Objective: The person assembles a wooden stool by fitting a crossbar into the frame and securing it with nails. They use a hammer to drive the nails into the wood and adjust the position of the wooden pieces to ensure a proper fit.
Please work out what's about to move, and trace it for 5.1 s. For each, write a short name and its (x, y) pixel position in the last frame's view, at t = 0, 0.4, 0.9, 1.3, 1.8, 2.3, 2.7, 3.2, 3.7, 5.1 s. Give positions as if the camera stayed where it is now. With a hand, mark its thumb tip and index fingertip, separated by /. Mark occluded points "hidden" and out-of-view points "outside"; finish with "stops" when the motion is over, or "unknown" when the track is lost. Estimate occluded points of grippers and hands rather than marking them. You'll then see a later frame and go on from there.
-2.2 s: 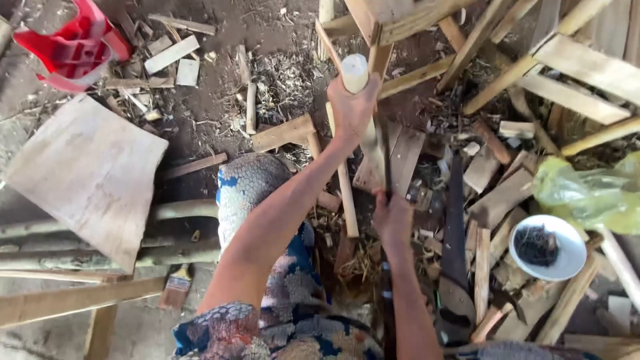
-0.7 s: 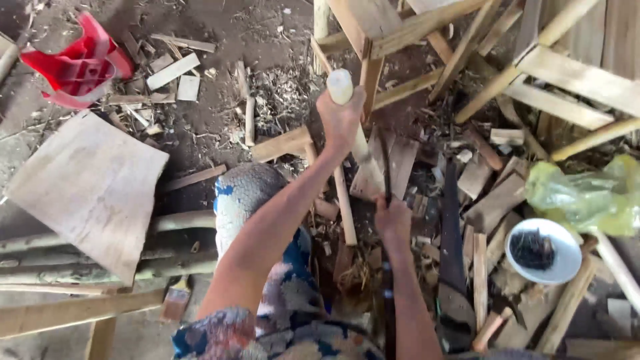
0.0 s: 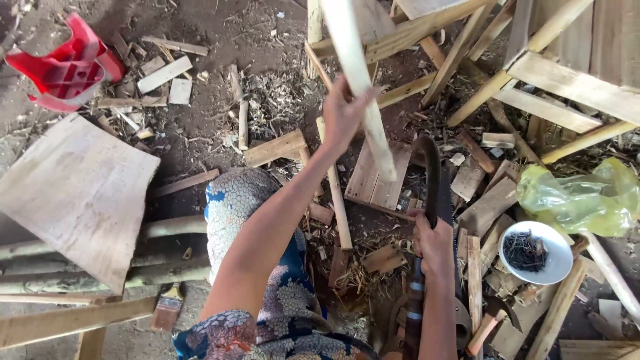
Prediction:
white peeled wooden stick: (357, 80) (337, 95) (350, 105) (344, 87) (371, 134) (375, 140) (374, 143) (374, 140) (382, 149) (389, 159)
curved billhook knife: (427, 228) (407, 244) hidden (423, 242) (423, 219) (413, 199) (413, 203) (429, 201) (420, 220) (399, 247)
left hand: (381, 88)/(365, 74) (327, 55)/(313, 51) (332, 61)/(336, 63) (341, 61)/(330, 49) (388, 114)/(379, 110) (390, 106)/(384, 113) (385, 107)/(380, 119) (383, 109)/(378, 120) (394, 116)/(387, 126) (407, 126)/(400, 135)
right hand: (425, 214)/(407, 215) (423, 214)/(408, 212) (432, 220)/(423, 218) (436, 220)/(423, 221) (406, 210)/(394, 208) (394, 206)/(379, 209) (399, 210)/(383, 212) (396, 210)/(381, 214) (397, 217)/(381, 217) (395, 228)/(398, 236)

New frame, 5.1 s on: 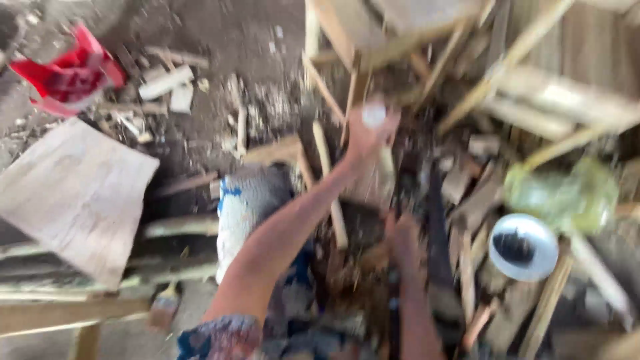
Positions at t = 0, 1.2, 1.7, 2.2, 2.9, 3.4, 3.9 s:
white peeled wooden stick: (381, 148) (340, 180) (351, 198) (372, 201) (403, 217) (443, 222) (439, 221)
yellowish peeled wooden stick: (330, 185) (330, 185) (330, 185) (330, 185) (314, 164) (321, 167) (362, 173)
curved billhook knife: (394, 230) (362, 239) (348, 240) (329, 238) (353, 255) stops
left hand: (397, 115)/(391, 124) (331, 160)/(327, 160) (358, 183)/(350, 180) (376, 184)/(372, 180) (330, 213)/(318, 202) (340, 204)/(334, 201) (355, 217)/(350, 211)
right hand: (391, 217)/(394, 226) (407, 238)/(397, 236) (394, 238)/(393, 238) (391, 243)/(392, 224) (403, 253)/(396, 257) (425, 247)/(444, 254) (421, 241)/(436, 250)

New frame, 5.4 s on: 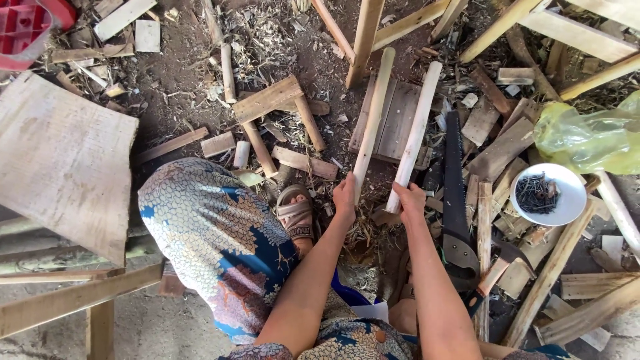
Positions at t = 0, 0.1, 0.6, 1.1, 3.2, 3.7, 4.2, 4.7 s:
yellowish peeled wooden stick: (372, 125) (372, 125) (372, 123) (371, 121) (402, 125) stops
left hand: (352, 171)/(354, 179) (352, 170)/(354, 179) (349, 175)/(351, 179) (350, 167)/(354, 179) (323, 168)/(327, 172) (320, 172)/(321, 172) (288, 157)/(276, 152) (291, 155)/(263, 143)

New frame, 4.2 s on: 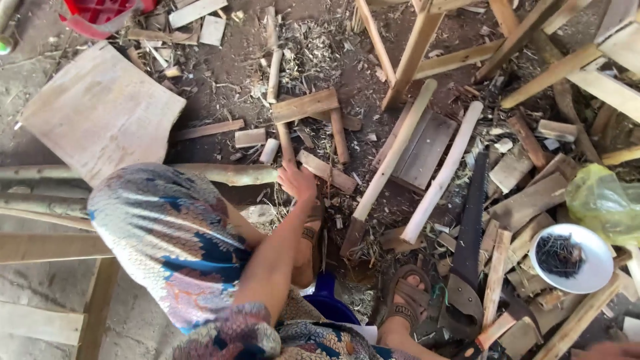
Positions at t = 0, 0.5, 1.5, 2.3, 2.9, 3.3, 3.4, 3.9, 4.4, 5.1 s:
yellowish peeled wooden stick: (396, 150) (396, 150) (396, 150) (427, 169) (396, 154) (388, 154) (389, 155) (390, 153) (386, 152) (385, 150)
two-legged wooden frame with crossbar: (305, 108) (305, 113) (405, 142) (533, 212) (441, 173) (429, 172) (424, 171) (420, 172) (417, 170) (413, 167)
left hand: (302, 170)/(292, 164) (307, 168)/(283, 153) (359, 212)/(356, 189) (407, 233)/(391, 215) (363, 208)/(365, 199) (356, 190)/(361, 197) (356, 190)/(359, 197) (365, 196)/(362, 192) (363, 196)/(359, 193) (355, 198)/(357, 197)
right hand: (596, 323)/(603, 314) (440, 260)/(437, 252) (447, 243)/(440, 226) (468, 265)/(467, 278) (418, 240)/(424, 246) (413, 236)/(411, 251) (411, 236)/(409, 251) (409, 235)/(415, 242) (422, 226)/(416, 232) (422, 226)/(407, 229)

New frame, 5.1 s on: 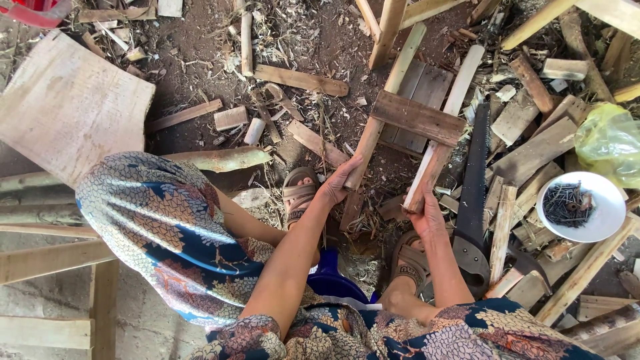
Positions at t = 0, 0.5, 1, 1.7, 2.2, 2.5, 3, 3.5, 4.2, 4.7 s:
left hand: (358, 159)/(361, 159) (360, 158)/(360, 160) (364, 157)/(358, 157) (367, 156)/(364, 157) (369, 161)/(366, 157) (369, 162)/(368, 160) (352, 152)/(366, 162) (351, 170)/(356, 180) (354, 201)/(361, 206) (414, 209)/(412, 197)
right hand: (431, 181)/(416, 186) (445, 182)/(417, 184) (420, 185)/(438, 184) (418, 189)/(437, 180) (411, 192)/(447, 182) (408, 194)/(447, 169) (409, 193)/(446, 172) (410, 196)/(446, 173) (415, 192)/(448, 172) (409, 190)/(444, 169)

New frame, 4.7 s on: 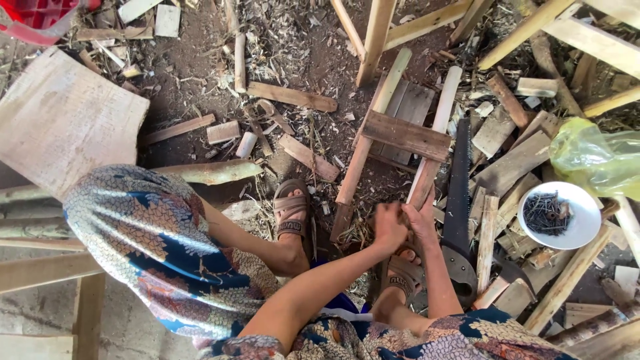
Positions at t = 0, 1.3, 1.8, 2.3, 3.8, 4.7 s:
white peeled wooden stick: (436, 142) (440, 137) (439, 139) (441, 137) (433, 139) (450, 144)
left hand: (402, 222)/(401, 210) (385, 171)/(388, 170) (349, 165)/(350, 174) (350, 168)/(357, 179) (378, 184)/(356, 166) (371, 192)/(361, 175)
right hand: (397, 203)/(431, 183) (407, 199)/(436, 181) (400, 202)/(435, 179) (402, 202)/(435, 183) (405, 202)/(437, 184) (444, 188)/(429, 187)

